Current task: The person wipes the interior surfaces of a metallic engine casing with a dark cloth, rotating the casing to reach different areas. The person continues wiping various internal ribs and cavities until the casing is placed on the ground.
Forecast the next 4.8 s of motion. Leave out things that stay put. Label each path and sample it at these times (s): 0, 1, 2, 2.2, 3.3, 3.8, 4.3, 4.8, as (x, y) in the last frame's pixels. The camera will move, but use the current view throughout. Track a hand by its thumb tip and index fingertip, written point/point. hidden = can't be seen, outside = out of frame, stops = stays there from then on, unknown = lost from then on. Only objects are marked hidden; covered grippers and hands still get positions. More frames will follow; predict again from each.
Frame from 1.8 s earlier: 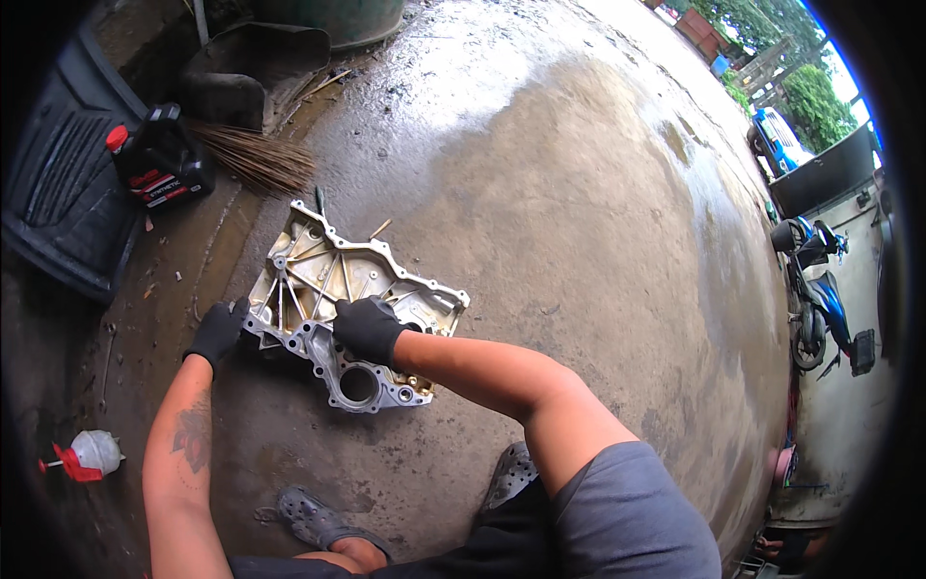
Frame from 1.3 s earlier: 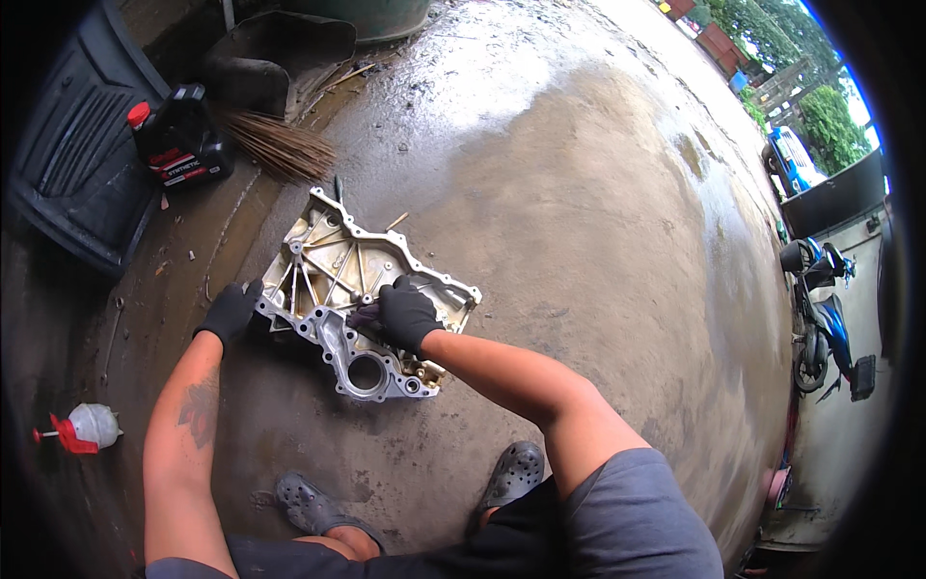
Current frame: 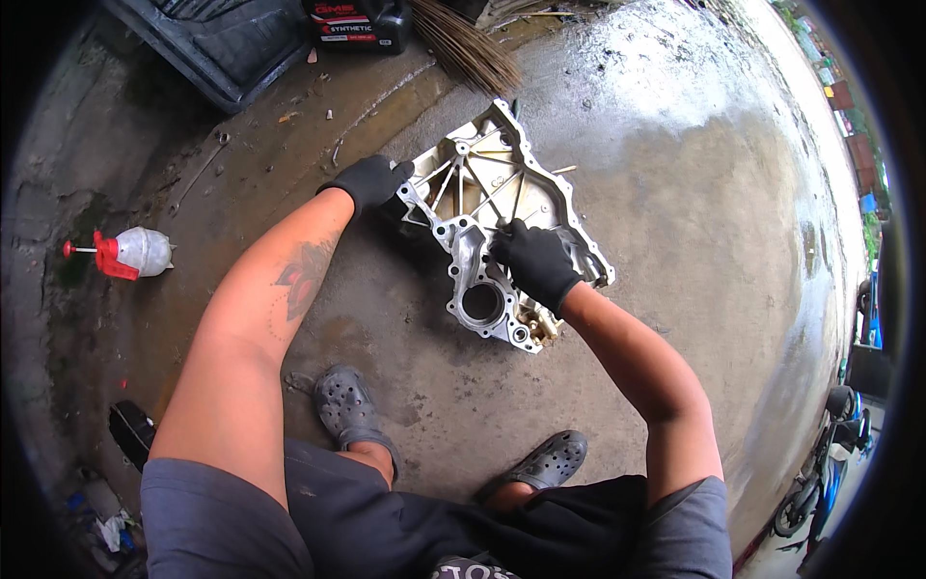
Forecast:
small dark cloth: (502, 243) (503, 200) (455, 241) (462, 265) (520, 284) (512, 307) (516, 294) (516, 274)
right hand: (499, 260)/(499, 249) (519, 220)/(505, 204) (459, 290)/(456, 234) (465, 308)/(455, 257) (517, 294)/(507, 281) (514, 333)/(501, 308) (514, 315)/(505, 283) (517, 288)/(510, 274)

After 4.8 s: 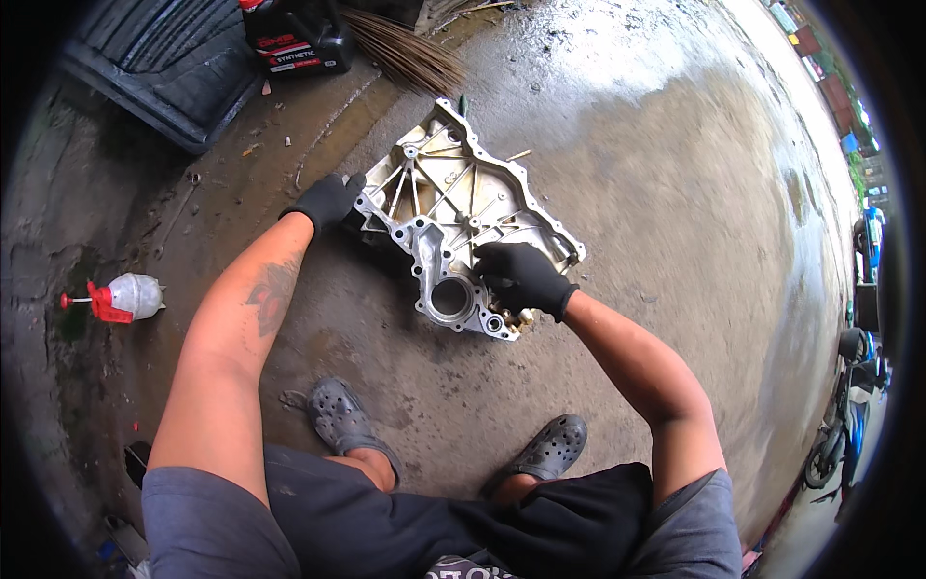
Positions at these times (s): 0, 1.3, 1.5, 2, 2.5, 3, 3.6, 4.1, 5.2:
small dark cloth: (482, 265) (562, 277) (554, 287) (537, 272) (515, 225) (422, 198) (434, 192) (433, 189) (433, 198)
left hand: (364, 176)/(342, 191) (367, 178)/(344, 193) (365, 179)/(344, 192) (347, 167)/(339, 195) (355, 176)/(340, 205) (363, 173)/(350, 197) (369, 175)/(360, 196) stops
right hand: (484, 278)/(477, 266) (564, 305)/(557, 294) (566, 286)/(556, 280) (542, 282)/(539, 276) (532, 248)/(511, 234) (431, 197)/(425, 195) (432, 197)/(439, 192) (426, 180)/(436, 173) (436, 198)/(436, 195)

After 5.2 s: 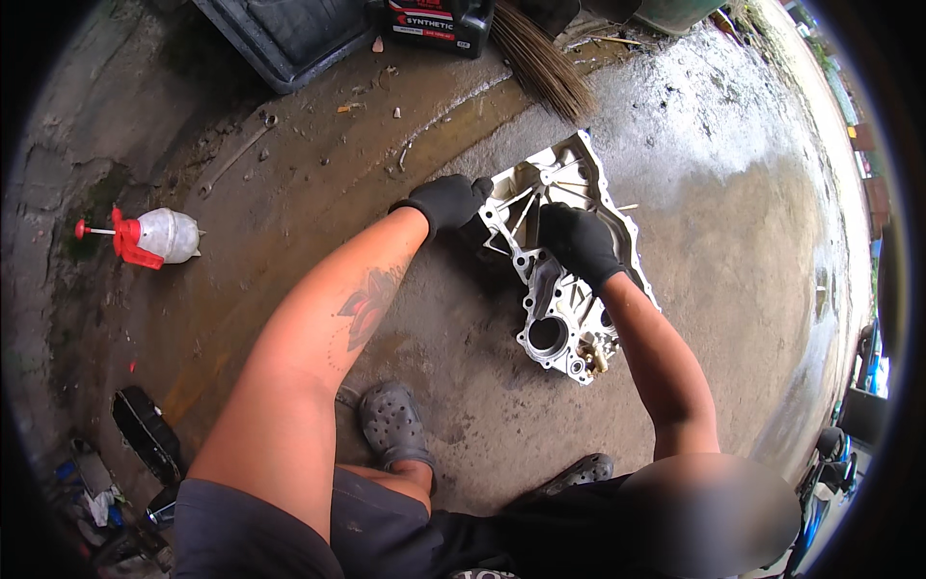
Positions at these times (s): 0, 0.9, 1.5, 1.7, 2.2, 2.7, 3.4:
silver metal engine casing: (561, 256) (561, 259) (555, 248) (555, 247) (553, 248) (548, 250) (520, 240)
small dark cloth: (546, 226) (569, 289) (557, 249) (578, 266) (572, 239) (577, 291) (604, 307)
left hand: (488, 182)/(464, 199) (485, 184)/(461, 202) (473, 175)/(445, 194) (473, 176)/(443, 195) (472, 172)/(442, 194) (460, 169)/(443, 203) (437, 155)/(423, 184)
right hand: (549, 228)/(548, 224) (580, 301)/(576, 296) (581, 275)/(573, 273) (590, 276)/(572, 272) (574, 257)/(568, 247) (578, 318)/(573, 301) (600, 330)/(593, 303)

